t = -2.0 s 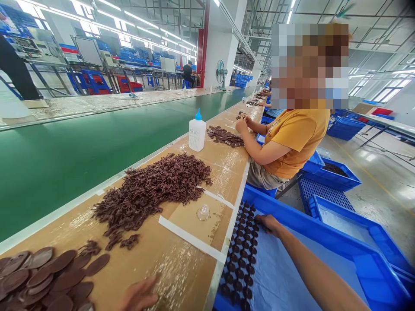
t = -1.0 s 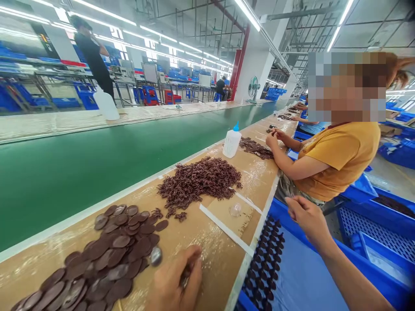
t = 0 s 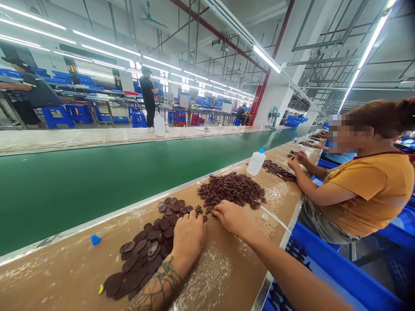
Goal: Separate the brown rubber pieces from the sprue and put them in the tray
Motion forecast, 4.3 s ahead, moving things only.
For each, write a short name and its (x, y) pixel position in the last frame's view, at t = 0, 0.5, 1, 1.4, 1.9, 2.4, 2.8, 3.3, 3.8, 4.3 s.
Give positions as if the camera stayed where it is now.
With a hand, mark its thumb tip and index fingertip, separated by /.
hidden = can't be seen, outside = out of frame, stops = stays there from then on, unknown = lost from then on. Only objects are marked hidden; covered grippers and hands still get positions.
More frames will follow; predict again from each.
small brown molded rubber piece: hidden (227, 235) (247, 252) (247, 250) (243, 251) (269, 219) (267, 220) (267, 218) (276, 211) (266, 248)
brown oval rubber disc: hidden hidden hidden hidden (227, 253) (229, 259) (232, 266) (233, 265) (235, 260) (236, 250)
left hand: (202, 224)/(201, 225) (208, 220)/(210, 226) (239, 252)/(243, 267) (248, 252)/(247, 268) (245, 249)/(238, 266) (238, 264)/(240, 264) (236, 273)/(242, 271) (237, 272)/(243, 270) (238, 266)/(245, 262) (245, 252)/(241, 259)
right hand: (217, 214)/(219, 216) (232, 239)/(228, 240) (249, 248)/(248, 251) (250, 247)/(242, 254) (250, 247)/(248, 257) (269, 213)/(269, 217) (266, 214)/(267, 218) (267, 211)/(268, 216) (273, 209)/(274, 215) (273, 246)/(269, 253)

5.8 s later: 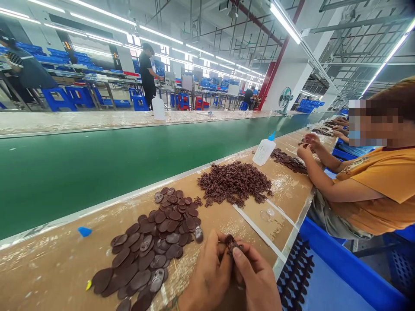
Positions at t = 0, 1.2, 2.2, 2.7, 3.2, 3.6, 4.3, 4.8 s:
small brown molded rubber piece: (232, 245) (234, 251) (232, 253) (233, 256) (238, 254) stops
brown oval rubber disc: (228, 240) (230, 250) (229, 252) (230, 254) (235, 253) (236, 252) stops
left hand: (237, 244)/(231, 247) (233, 264)/(235, 247) (233, 268)/(236, 252) (234, 267)/(239, 259) (237, 269)/(238, 247) (239, 266)/(244, 255) (243, 266)/(247, 262) (244, 268)/(247, 265)
right hand: (235, 247)/(230, 252) (238, 253)/(232, 254) (236, 255)/(231, 251) (237, 256)/(233, 253) (242, 255)/(238, 261) (243, 256)/(240, 260) (242, 255)/(236, 254) (242, 255)/(237, 252)

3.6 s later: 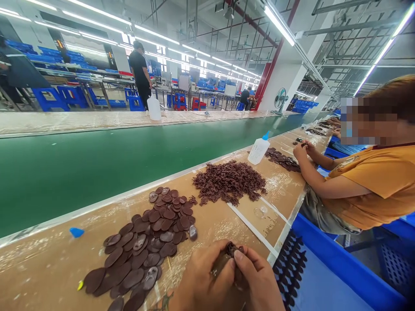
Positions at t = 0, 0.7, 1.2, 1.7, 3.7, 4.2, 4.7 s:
left hand: (231, 262)/(237, 251) (234, 261)/(239, 257) (235, 262)/(239, 260) (232, 259)/(236, 255) unknown
right hand: (235, 252)/(233, 256) (234, 250)/(229, 250) (234, 251)/(230, 248) (234, 249)/(229, 247) unknown

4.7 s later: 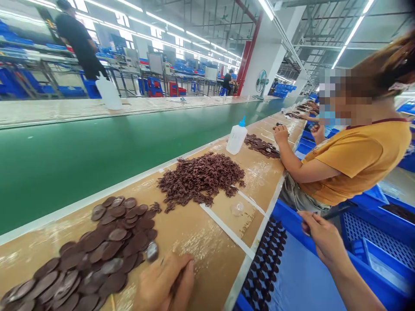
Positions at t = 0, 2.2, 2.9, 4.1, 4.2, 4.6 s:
small brown molded rubber piece: hidden (211, 255) (241, 208) (241, 207) (241, 205) (239, 258)
right hand: (296, 212)/(296, 217) (219, 243)/(220, 244) (241, 200)/(243, 204) (239, 199)/(243, 203) (242, 199)/(246, 203) (244, 255)/(239, 265)

